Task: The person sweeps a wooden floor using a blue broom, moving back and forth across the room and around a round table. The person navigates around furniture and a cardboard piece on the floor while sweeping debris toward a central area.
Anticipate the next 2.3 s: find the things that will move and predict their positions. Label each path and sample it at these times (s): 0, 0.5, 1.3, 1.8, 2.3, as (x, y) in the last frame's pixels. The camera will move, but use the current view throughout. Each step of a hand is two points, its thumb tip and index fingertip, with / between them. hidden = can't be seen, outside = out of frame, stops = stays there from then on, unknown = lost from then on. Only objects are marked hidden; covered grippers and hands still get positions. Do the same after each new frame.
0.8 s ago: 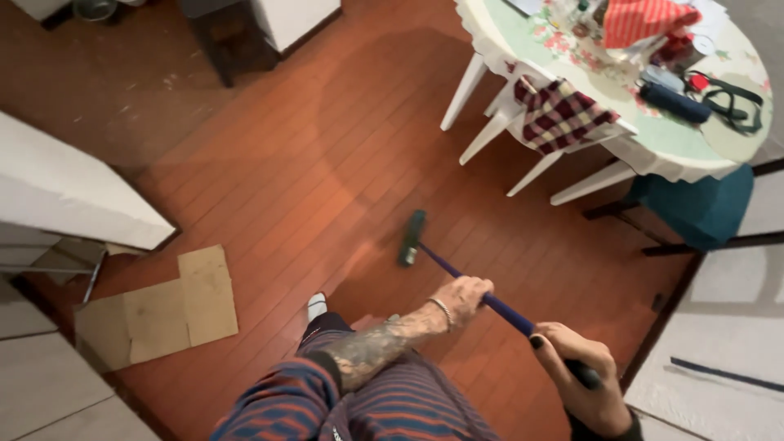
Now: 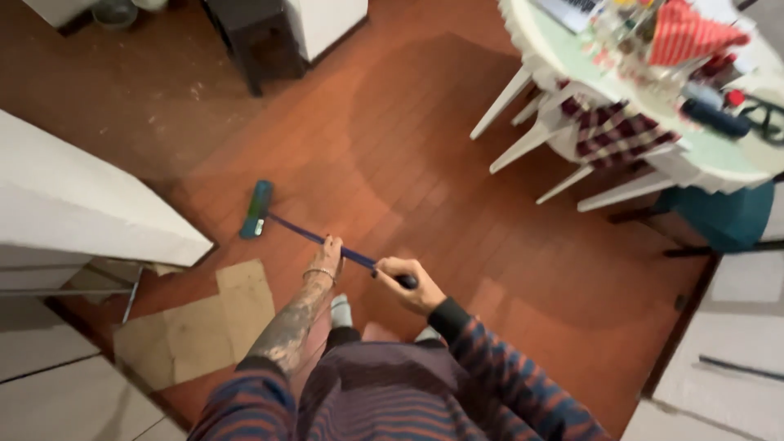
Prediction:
blue broom with green head: (328, 243) (350, 244) (482, 254) (358, 211) (447, 256)
left hand: (346, 259)/(342, 246) (370, 265)/(367, 253) (480, 265)/(476, 260) (372, 232)/(368, 225) (449, 273)/(447, 269)
right hand: (377, 274)/(377, 279) (391, 274)/(391, 287) (538, 265)/(545, 293) (413, 230)/(419, 246) (510, 283)/(516, 304)

